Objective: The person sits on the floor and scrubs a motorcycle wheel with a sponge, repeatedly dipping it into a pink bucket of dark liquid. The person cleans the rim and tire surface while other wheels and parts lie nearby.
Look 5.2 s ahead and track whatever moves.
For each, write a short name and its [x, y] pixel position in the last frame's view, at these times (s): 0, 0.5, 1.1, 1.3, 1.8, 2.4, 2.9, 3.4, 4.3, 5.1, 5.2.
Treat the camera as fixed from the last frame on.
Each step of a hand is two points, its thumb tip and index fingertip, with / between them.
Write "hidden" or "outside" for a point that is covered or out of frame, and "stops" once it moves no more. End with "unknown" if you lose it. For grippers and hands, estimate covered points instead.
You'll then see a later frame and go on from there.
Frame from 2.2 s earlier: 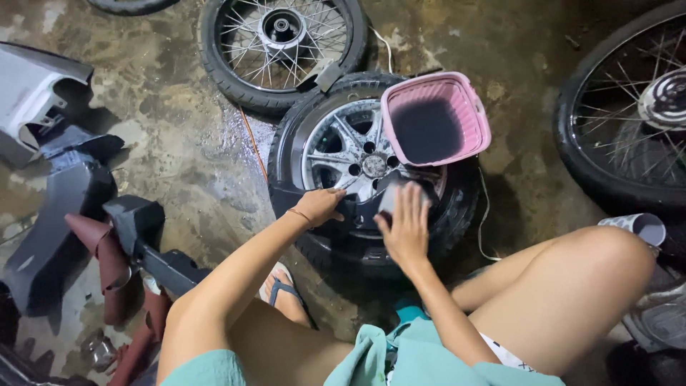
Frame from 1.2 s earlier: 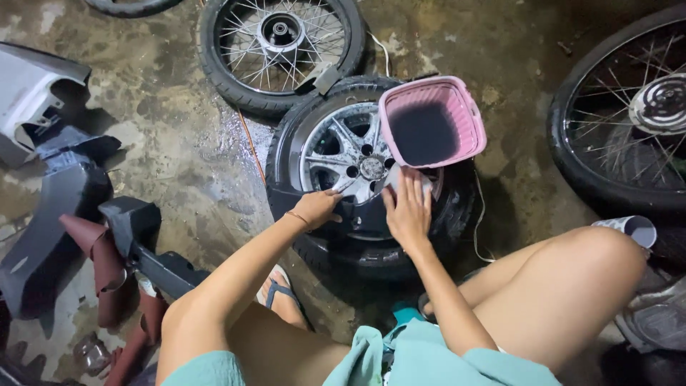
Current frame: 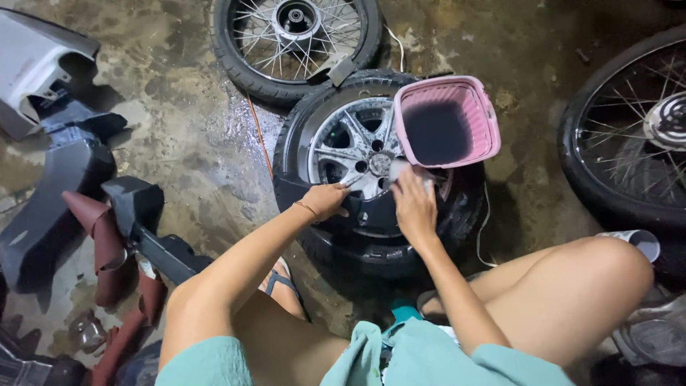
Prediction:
sandpaper piece, grey and reddish-brown: [408, 176] [409, 177] [374, 206] [410, 177] [406, 184] [401, 190] [406, 191] [405, 194] [380, 212] [415, 187] [395, 195]
left hand: [348, 215]/[350, 193] [348, 216]/[349, 195] [349, 215]/[349, 195] [348, 216]/[348, 195] [347, 216]/[344, 203] [362, 208]/[358, 198] [351, 212]/[350, 198] [340, 236]/[353, 187] stops
right hand: [392, 188]/[400, 172] [389, 190]/[400, 173] [372, 223]/[369, 202] [395, 191]/[405, 173] [386, 198]/[401, 177] [385, 210]/[397, 184] [375, 208]/[405, 183] [374, 209]/[402, 186] [356, 235]/[379, 202] [379, 195]/[416, 176] [360, 212]/[393, 188]

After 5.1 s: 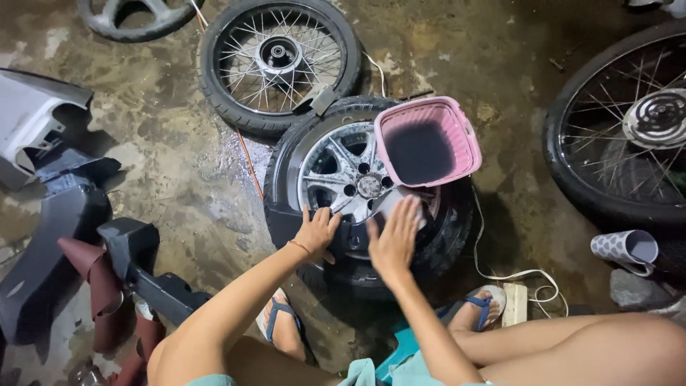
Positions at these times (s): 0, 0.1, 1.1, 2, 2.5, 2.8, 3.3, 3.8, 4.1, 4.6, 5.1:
sandpaper piece, grey and reddish-brown: [401, 209] [381, 219] [367, 224] [363, 226] [383, 216] [444, 150] [431, 131] [472, 143] [472, 143] [377, 203] [377, 232]
right hand: [367, 219]/[400, 199] [349, 238]/[380, 212] [343, 245]/[362, 214] [355, 243]/[356, 222] [375, 235]/[375, 221] [421, 161]/[420, 153] [445, 113]/[437, 113] [474, 124]/[475, 113] [476, 123]/[476, 114] [375, 217]/[373, 210] [368, 248]/[370, 224]

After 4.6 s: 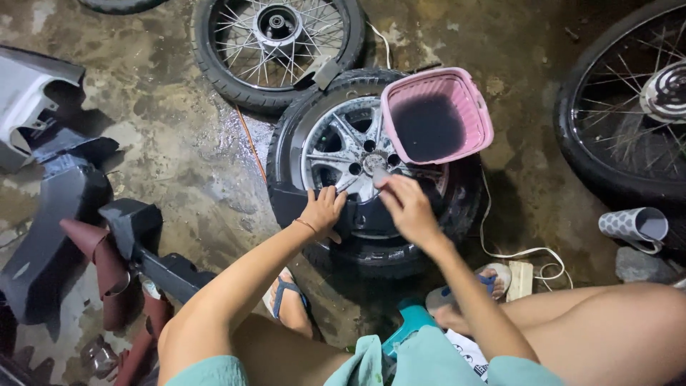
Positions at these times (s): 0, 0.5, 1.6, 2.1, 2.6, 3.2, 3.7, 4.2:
sandpaper piece, grey and reddish-brown: [384, 180] [384, 209] [386, 203] [386, 201] [387, 201] [386, 206] [394, 190] [384, 206]
right hand: [382, 194]/[379, 187] [374, 226]/[377, 201] [362, 215]/[377, 185] [362, 216]/[377, 185] [363, 216]/[377, 185] [361, 225]/[375, 194] [367, 207]/[385, 179] [356, 226]/[374, 194]

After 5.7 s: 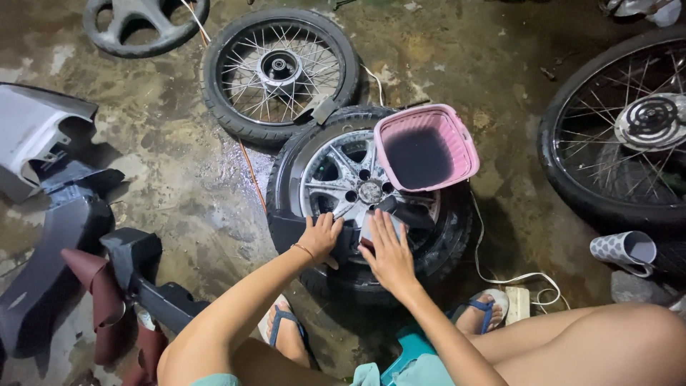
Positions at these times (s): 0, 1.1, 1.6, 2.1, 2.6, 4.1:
sandpaper piece, grey and reddish-brown: [381, 228] [401, 208] [393, 210] [392, 212] [383, 229] [369, 234]
right hand: [359, 248]/[370, 218] [379, 216]/[387, 196] [375, 223]/[380, 201] [379, 228]/[380, 206] [375, 249]/[374, 223] [364, 253]/[361, 230]

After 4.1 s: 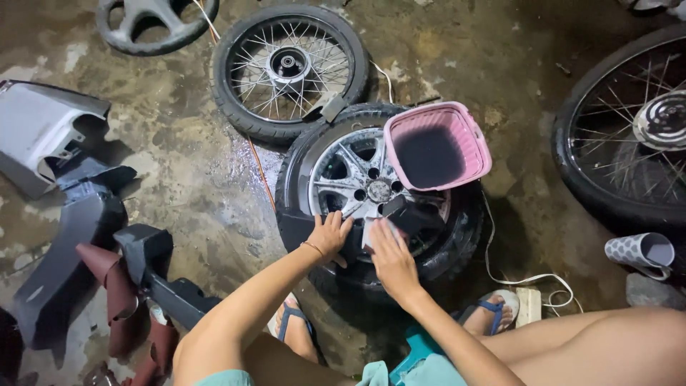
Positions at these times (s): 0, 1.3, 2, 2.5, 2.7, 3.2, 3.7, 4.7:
sandpaper piece, grey and reddish-brown: [378, 234] [384, 227] [397, 215] [390, 224] [409, 209] [409, 208] [386, 225] [396, 216]
right hand: [373, 252]/[371, 229] [378, 246]/[374, 224] [388, 233]/[388, 209] [381, 244]/[379, 219] [392, 225]/[397, 202] [391, 223]/[396, 204] [377, 243]/[376, 222] [378, 233]/[381, 210]

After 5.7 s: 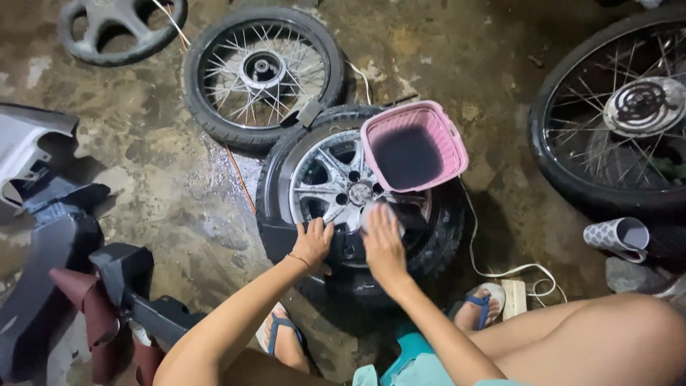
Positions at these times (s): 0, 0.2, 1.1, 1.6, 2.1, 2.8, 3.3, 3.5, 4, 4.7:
sandpaper piece, grey and reddish-brown: [379, 219] [369, 225] [364, 228] [363, 226] [362, 231] [385, 209] [381, 211] [364, 224] [380, 216] [386, 212]
left hand: [325, 274]/[333, 224] [324, 273]/[332, 224] [333, 242]/[334, 222] [326, 273]/[333, 222] stops
right hand: [362, 234]/[369, 215] [361, 241]/[363, 221] [355, 244]/[356, 225] [358, 242]/[357, 222] [357, 249]/[355, 228] [372, 224]/[377, 204] [368, 227]/[373, 206] [359, 243]/[357, 220] [366, 231]/[370, 208] [370, 226]/[376, 205]

